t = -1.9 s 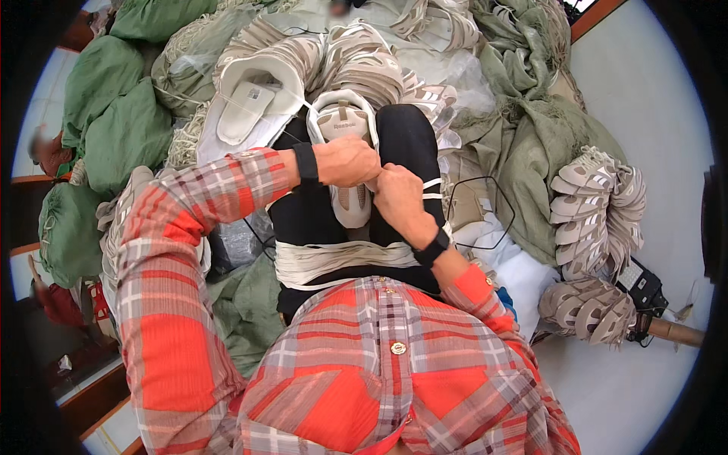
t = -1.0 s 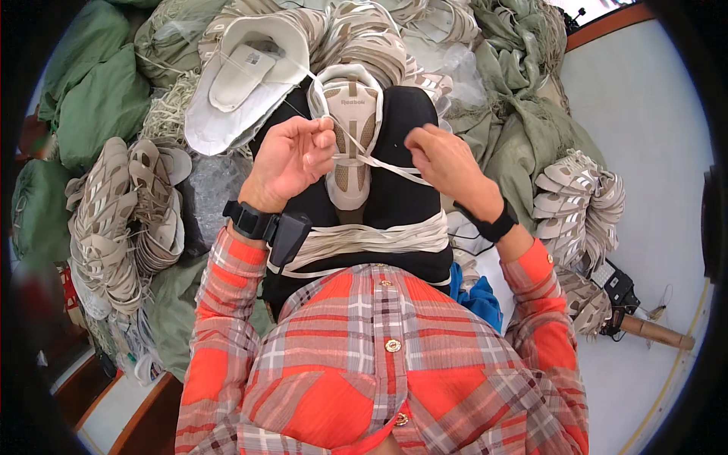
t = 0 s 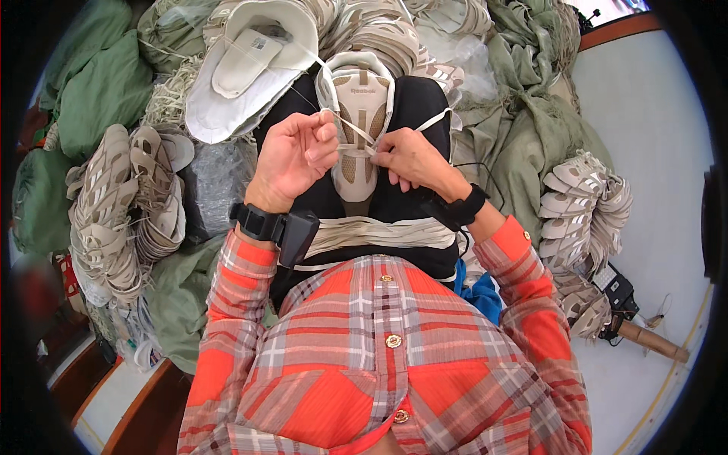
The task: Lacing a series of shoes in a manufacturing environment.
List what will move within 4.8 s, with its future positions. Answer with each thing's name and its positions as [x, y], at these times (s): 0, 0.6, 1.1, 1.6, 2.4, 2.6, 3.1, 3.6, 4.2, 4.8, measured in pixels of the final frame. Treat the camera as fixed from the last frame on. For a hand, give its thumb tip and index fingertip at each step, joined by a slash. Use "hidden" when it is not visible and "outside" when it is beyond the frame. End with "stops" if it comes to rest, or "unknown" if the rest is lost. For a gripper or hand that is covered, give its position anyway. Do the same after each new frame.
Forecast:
cream flat shoelace: [366, 141] [361, 142] [344, 144] [385, 136] [380, 166] [367, 172] [352, 157] [363, 171] [371, 157] [359, 144]
beige and white Reebok shoe upper: [356, 125] [356, 125] [356, 125] [356, 125] [356, 125] [356, 125] [355, 115] [355, 109] [350, 121] [356, 123]
right hand: [380, 156]/[385, 165] [421, 188]/[434, 191] [366, 26]/[359, 50] [256, 223]/[276, 208] [439, 263]/[439, 255] [373, 136]/[367, 143] [354, 147]/[348, 145] [357, 139]/[359, 146] [392, 62]/[397, 53] [648, 171]/[650, 173]

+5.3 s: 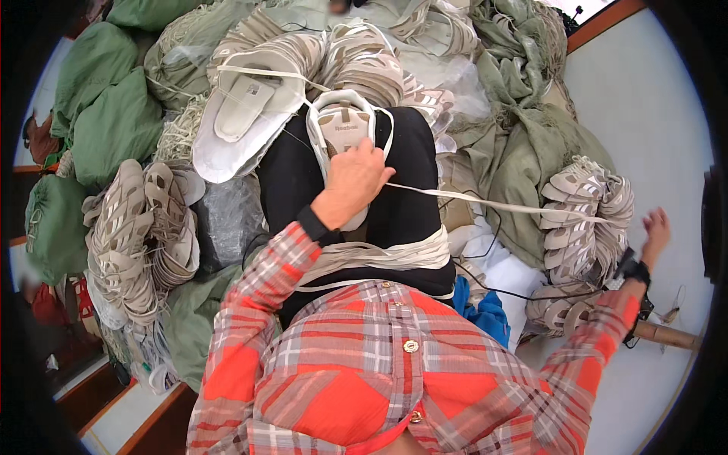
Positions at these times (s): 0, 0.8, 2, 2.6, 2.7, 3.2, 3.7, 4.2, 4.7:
cream flat shoelace: [415, 190] [376, 181] [371, 175] [350, 170] [352, 169] [336, 170] [284, 185] [341, 177] [341, 180]
left hand: [392, 167]/[384, 161] [363, 171]/[368, 166] [360, 141]/[356, 132] [259, 152]/[263, 152] [261, 155]/[265, 155] [86, 222]/[83, 217] unknown
right hand: [668, 237]/[670, 231] [388, 180]/[387, 172] [389, 182]/[394, 182] [374, 191]/[376, 198] [366, 188]/[367, 201] [405, 213]/[414, 202] [311, 204]/[315, 199] [356, 173]/[355, 160] [348, 172]/[341, 156]

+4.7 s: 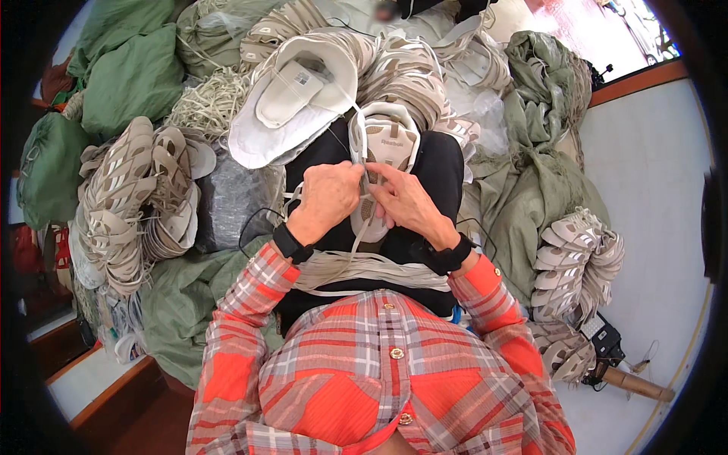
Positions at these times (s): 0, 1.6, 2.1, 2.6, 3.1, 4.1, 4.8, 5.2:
cream flat shoelace: [365, 193] [393, 180] [402, 183] [401, 180] [393, 182] [383, 175] [351, 122] [373, 164]
left hand: [355, 178]/[355, 176] [356, 193]/[358, 176] [393, 179]/[397, 170] [396, 171]/[398, 168] [358, 131]/[361, 140] [76, 161]/[78, 154] unknown
right hand: [374, 188]/[367, 169] [638, 273]/[636, 271] [416, 184]/[416, 180] [414, 179]/[415, 166] [422, 196]/[428, 195] [410, 213]/[410, 202] [363, 140]/[351, 155] unknown

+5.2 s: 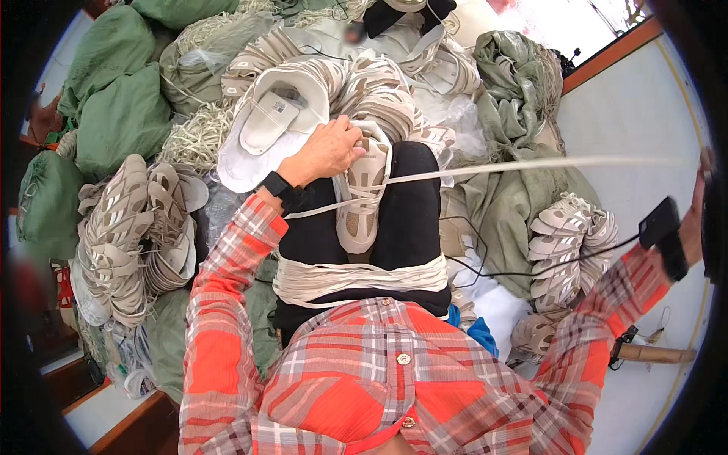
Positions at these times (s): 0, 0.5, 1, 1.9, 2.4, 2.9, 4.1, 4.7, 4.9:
cream flat shoelace: [349, 173] [366, 196] [359, 200] [362, 190] [367, 182] [366, 187] [347, 207] [349, 186] [349, 183]
left hand: [359, 151]/[357, 141] [376, 145]/[366, 154] [376, 147]/[370, 155] [368, 185]/[362, 200] [357, 193]/[359, 202] [282, 185]/[279, 185] [272, 181]/[274, 165] [344, 179]/[337, 178] [337, 176]/[329, 181]

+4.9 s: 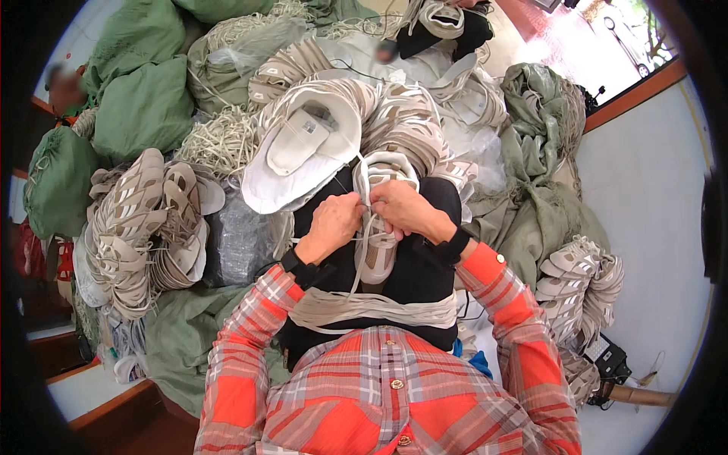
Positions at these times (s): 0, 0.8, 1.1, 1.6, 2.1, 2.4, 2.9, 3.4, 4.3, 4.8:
cream flat shoelace: [370, 216] [386, 209] [418, 209] [406, 215] [392, 213] [390, 213] [369, 197] [377, 216] [384, 211] [389, 204]
left hand: [358, 206]/[350, 210] [325, 226]/[330, 193] [387, 212]/[395, 201] [401, 206]/[403, 206] [376, 175]/[374, 169] [343, 186]/[343, 191] [129, 158]/[129, 160] [357, 199]/[355, 198] [305, 195]/[316, 198] [328, 194]/[338, 188]
right hand: [381, 205]/[376, 213] [542, 184]/[542, 186] [550, 210]/[544, 207] [419, 212]/[421, 206] [412, 215]/[413, 207] [417, 245]/[424, 239] [382, 207]/[381, 201] [403, 217]/[402, 204] [413, 167]/[416, 173] [469, 156]/[465, 156]

